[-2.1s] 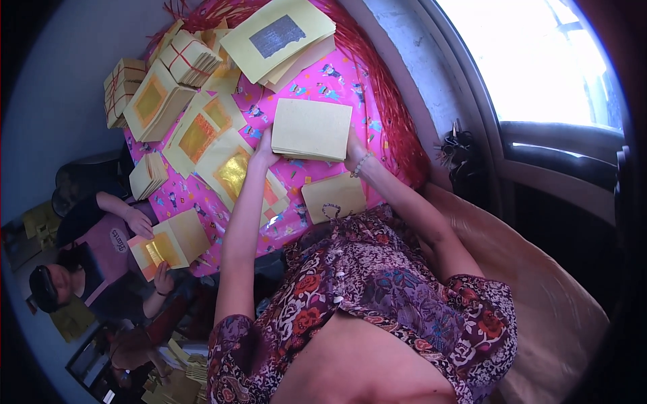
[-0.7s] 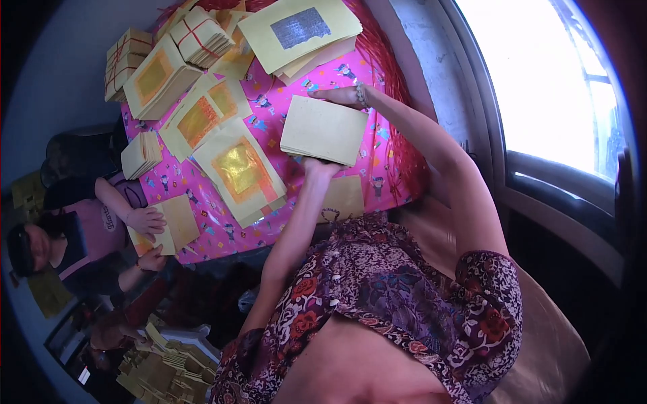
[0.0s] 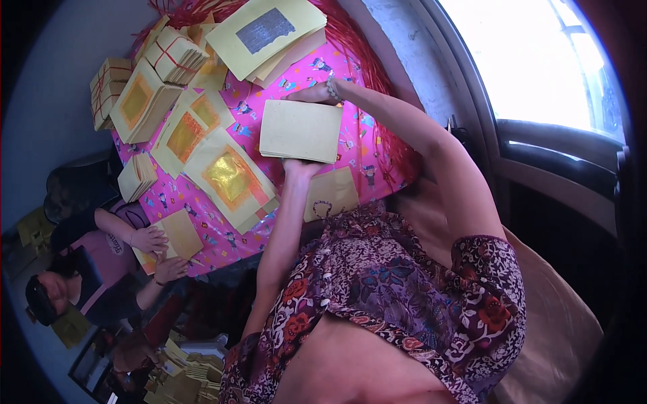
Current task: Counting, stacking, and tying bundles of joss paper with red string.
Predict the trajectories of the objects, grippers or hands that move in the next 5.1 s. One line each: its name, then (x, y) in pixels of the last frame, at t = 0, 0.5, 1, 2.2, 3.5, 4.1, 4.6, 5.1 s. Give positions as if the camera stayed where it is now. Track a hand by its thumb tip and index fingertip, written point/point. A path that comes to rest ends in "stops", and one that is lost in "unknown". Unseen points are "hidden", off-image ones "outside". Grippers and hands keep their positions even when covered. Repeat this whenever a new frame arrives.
left hand: (290, 135)/(310, 123) (272, 136)/(290, 123) (273, 132)/(292, 122) (258, 119)/(274, 121) (238, 127)/(243, 115) (289, 62)/(297, 53) outside outside
right hand: (279, 101)/(280, 116) (266, 102)/(270, 119) (268, 102)/(272, 118) (344, 119)/(332, 109) (350, 53)/(353, 49) outside (420, 10)/(428, 8) (403, 2)/outside

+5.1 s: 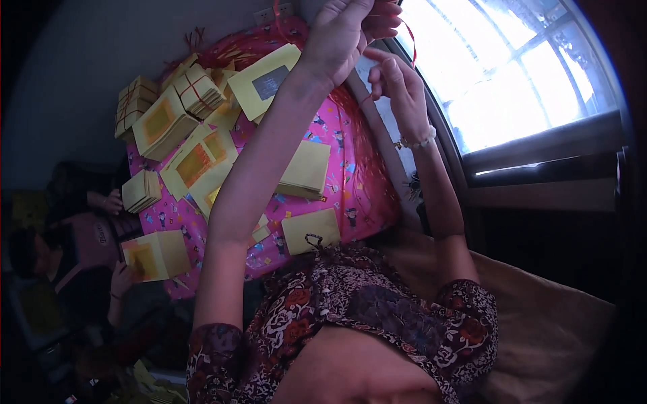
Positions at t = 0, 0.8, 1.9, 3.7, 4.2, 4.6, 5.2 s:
strand of red string: (409, 30) (296, 162) (319, 169) (307, 191) (320, 167) (297, 144) (309, 170)
left hand: outside (269, 201)/(276, 191) (305, 202)/(307, 201) (263, 174)/(273, 168) (292, 187)/(296, 182) (297, 168)/(300, 168) (315, 167)/(311, 155)
right hand: (398, 61)/(377, 53) (311, 117)/(316, 123) (315, 144)/(324, 145) (312, 137)/(305, 136) (313, 138)/(312, 143) (320, 141)/(318, 143) (318, 171)/(316, 164)

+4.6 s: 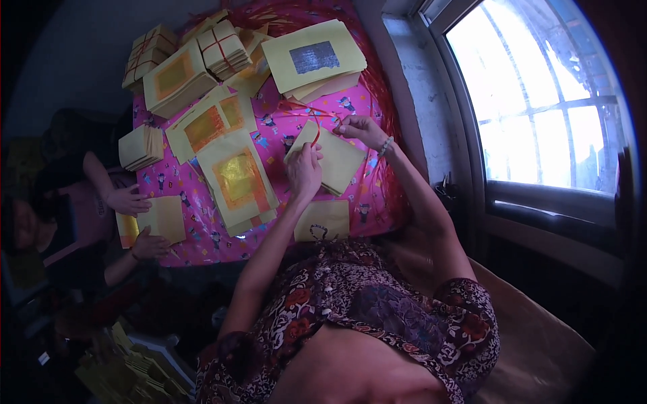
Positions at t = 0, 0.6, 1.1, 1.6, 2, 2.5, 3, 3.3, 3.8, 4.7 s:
strand of red string: (317, 126) (325, 155) (335, 142) (330, 141) (330, 141) (331, 141) (322, 147) (319, 152) stops
left hand: (313, 150)/(316, 151) (332, 153)/(330, 140) (332, 148)/(332, 139) (328, 144)/(330, 140) (328, 140)/(330, 136) (326, 144)/(329, 140) (313, 140)/(318, 134) (308, 140)/(309, 130) (298, 130)/(304, 126) (277, 123)/(281, 121)
right hand: (341, 128)/(338, 130) (335, 158)/(335, 150) (340, 162)/(343, 144) (340, 139)/(342, 137) (339, 144)/(342, 141) (341, 132)/(343, 129) (344, 170)/(346, 174) (348, 177)/(344, 187) (353, 178)/(350, 186) (358, 181)/(354, 188)

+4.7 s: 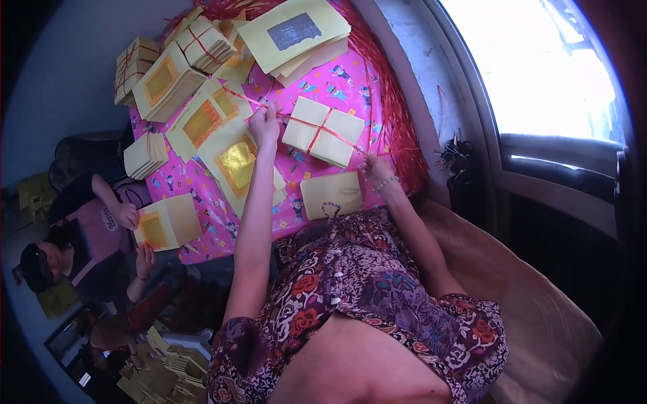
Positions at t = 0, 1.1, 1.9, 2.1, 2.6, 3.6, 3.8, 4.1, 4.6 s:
stack of folded yellow joss paper: (323, 132) (327, 140) (322, 114) (317, 124) (321, 131) stops
strand of red string: (321, 127) (325, 138) (321, 109) (317, 119) (322, 123) stops
left hand: (272, 104)/(276, 101) (293, 117)/(295, 120) (277, 108)/(287, 105) (278, 123)/(287, 121) (308, 128)/(312, 124) (319, 126)/(326, 125) (321, 126)/(327, 120) (321, 128)/(321, 120) (311, 130)/(308, 124)
right hand: (368, 148)/(364, 156) (361, 142)/(363, 147) (368, 110)/(369, 113) (363, 117)/(364, 119) (367, 123)/(369, 121) (320, 120)/(330, 114) (328, 131)/(335, 127) (332, 119)/(330, 118) (334, 118)/(337, 117)

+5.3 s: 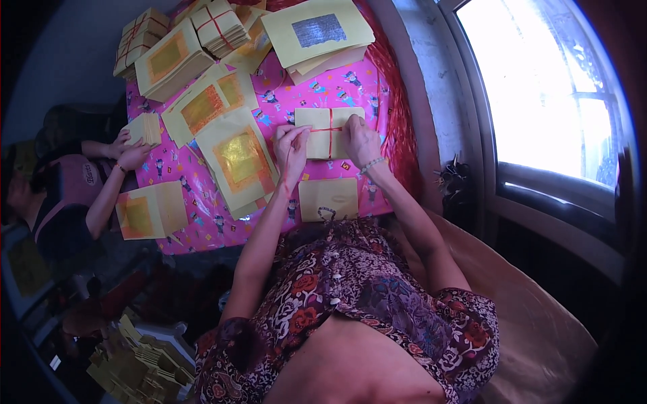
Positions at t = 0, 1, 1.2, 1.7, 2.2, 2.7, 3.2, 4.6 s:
left hand: (307, 132)/(306, 128) (319, 127)/(320, 128) (319, 125)/(318, 126) (323, 129)/(322, 128) (324, 136)/(324, 134) (324, 134)/(326, 132) (321, 133)/(323, 129) (317, 136)/(314, 133)
right hand: (345, 129)/(352, 127) (342, 134)/(347, 131) (331, 138)/(326, 130) (328, 127)/(334, 121) (336, 132)/(339, 129) (332, 126)/(328, 126) (333, 128)/(330, 127) (333, 129)/(335, 123)

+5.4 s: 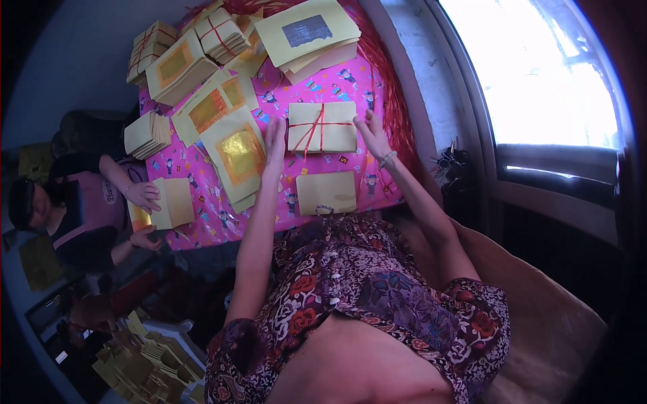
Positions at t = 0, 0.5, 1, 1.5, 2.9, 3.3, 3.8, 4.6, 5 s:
stack of folded yellow joss paper: (321, 127) (308, 127) (306, 127) (311, 125) (312, 132) (321, 130) (320, 132) (326, 135) (323, 138)
strand of red string: (319, 123) (308, 119) (309, 128) (315, 127) (326, 147) (320, 130) (318, 132) (324, 136) (321, 138)
left hand: (277, 121)/(274, 117) (290, 134)/(281, 125) (287, 141)/(274, 135) (287, 135)/(278, 129) (294, 115)/(280, 101) (271, 136)/(280, 127) (276, 137)/(293, 130) (272, 122)/(284, 126) (274, 121)/(286, 124)
right hand: (351, 119)/(364, 110) (334, 120)/(338, 106) (336, 126)/(346, 114) (340, 110)/(348, 101) (309, 114)/(307, 99) (363, 100)/(359, 92) (354, 109)/(345, 103) (357, 94)/(353, 86) (358, 98)/(348, 95)

